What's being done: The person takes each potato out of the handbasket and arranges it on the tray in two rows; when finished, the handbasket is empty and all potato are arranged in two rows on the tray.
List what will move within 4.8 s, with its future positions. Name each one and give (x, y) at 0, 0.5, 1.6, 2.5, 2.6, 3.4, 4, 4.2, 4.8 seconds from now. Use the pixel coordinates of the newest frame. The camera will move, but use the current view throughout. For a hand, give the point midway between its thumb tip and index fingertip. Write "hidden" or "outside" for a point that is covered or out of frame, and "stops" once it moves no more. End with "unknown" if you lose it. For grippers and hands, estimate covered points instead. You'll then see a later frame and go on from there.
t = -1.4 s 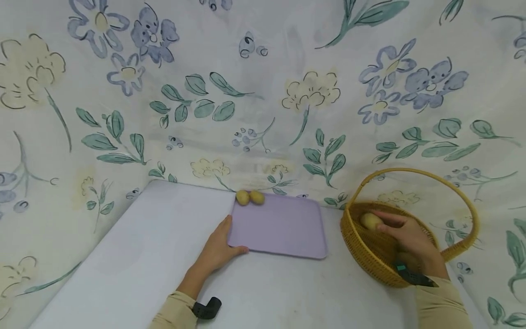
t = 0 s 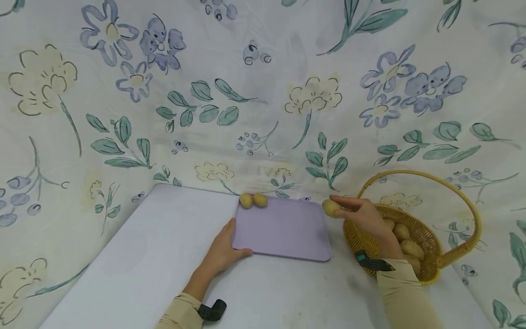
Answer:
yellow-brown potato: (332, 207) (316, 207) (301, 204) (291, 205) (290, 205) (283, 203) (278, 201) stops
right hand: (327, 205) (311, 203) (296, 201) (285, 202) (284, 201) (277, 200) (271, 198) stops

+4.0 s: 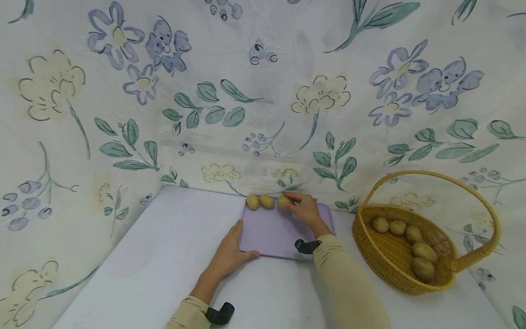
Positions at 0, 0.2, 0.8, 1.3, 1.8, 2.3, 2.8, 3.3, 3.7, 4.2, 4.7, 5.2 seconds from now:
right hand: (278, 199) (278, 199) (276, 200) (274, 201) (275, 200) (275, 200) (278, 197) (277, 194) (279, 193) (291, 195) (319, 198) (350, 207)

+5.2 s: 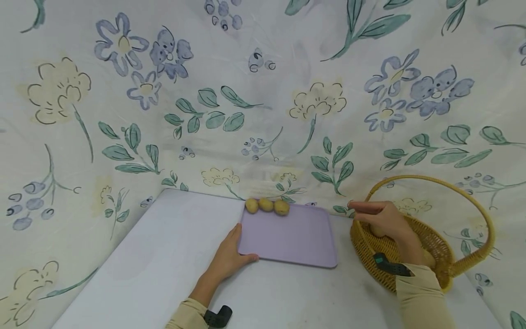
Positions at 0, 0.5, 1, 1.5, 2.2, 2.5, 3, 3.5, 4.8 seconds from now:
right hand: (347, 210) (374, 213) (376, 215) (377, 216) (372, 224) (371, 224) (372, 223) (368, 225) (366, 228)

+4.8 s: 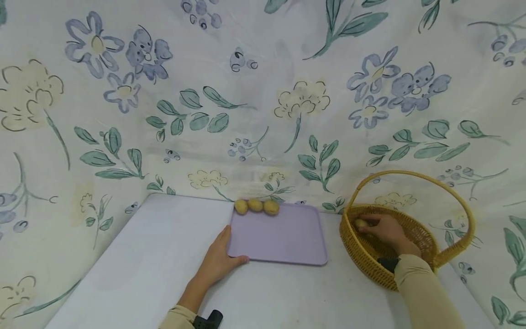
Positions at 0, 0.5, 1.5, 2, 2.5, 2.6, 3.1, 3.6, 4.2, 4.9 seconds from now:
yellow-brown potato: (362, 224) (362, 224) (366, 216) (366, 214) (362, 212) (361, 213) (345, 211) (329, 205) (312, 204) (303, 205)
right hand: (354, 224) (354, 224) (359, 214) (361, 212) (358, 210) (356, 209) (339, 209) (323, 203) (307, 203) (296, 203)

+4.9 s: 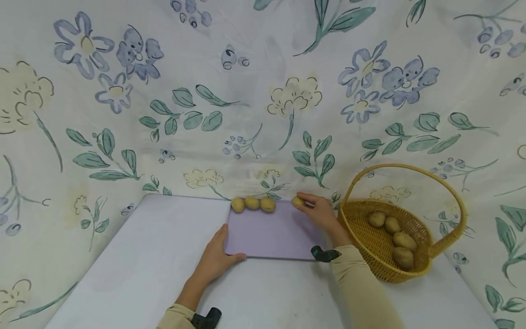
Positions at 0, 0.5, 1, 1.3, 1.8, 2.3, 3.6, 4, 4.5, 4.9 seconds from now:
yellow-brown potato: (298, 202) (292, 201) (287, 203) (285, 202) (283, 203) stops
right hand: (292, 200) (285, 200) (281, 201) (279, 200) (276, 201) stops

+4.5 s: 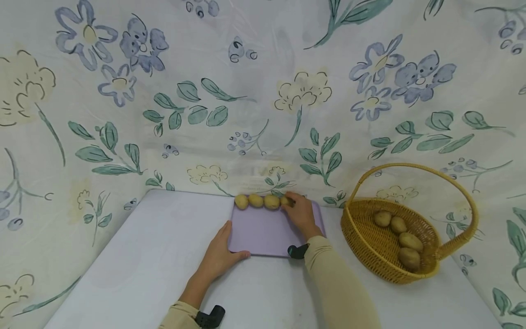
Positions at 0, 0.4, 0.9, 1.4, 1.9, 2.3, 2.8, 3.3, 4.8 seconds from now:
right hand: (278, 200) (279, 200) (282, 194) (291, 189) (328, 187) (360, 195) (372, 201) (377, 203) (369, 212)

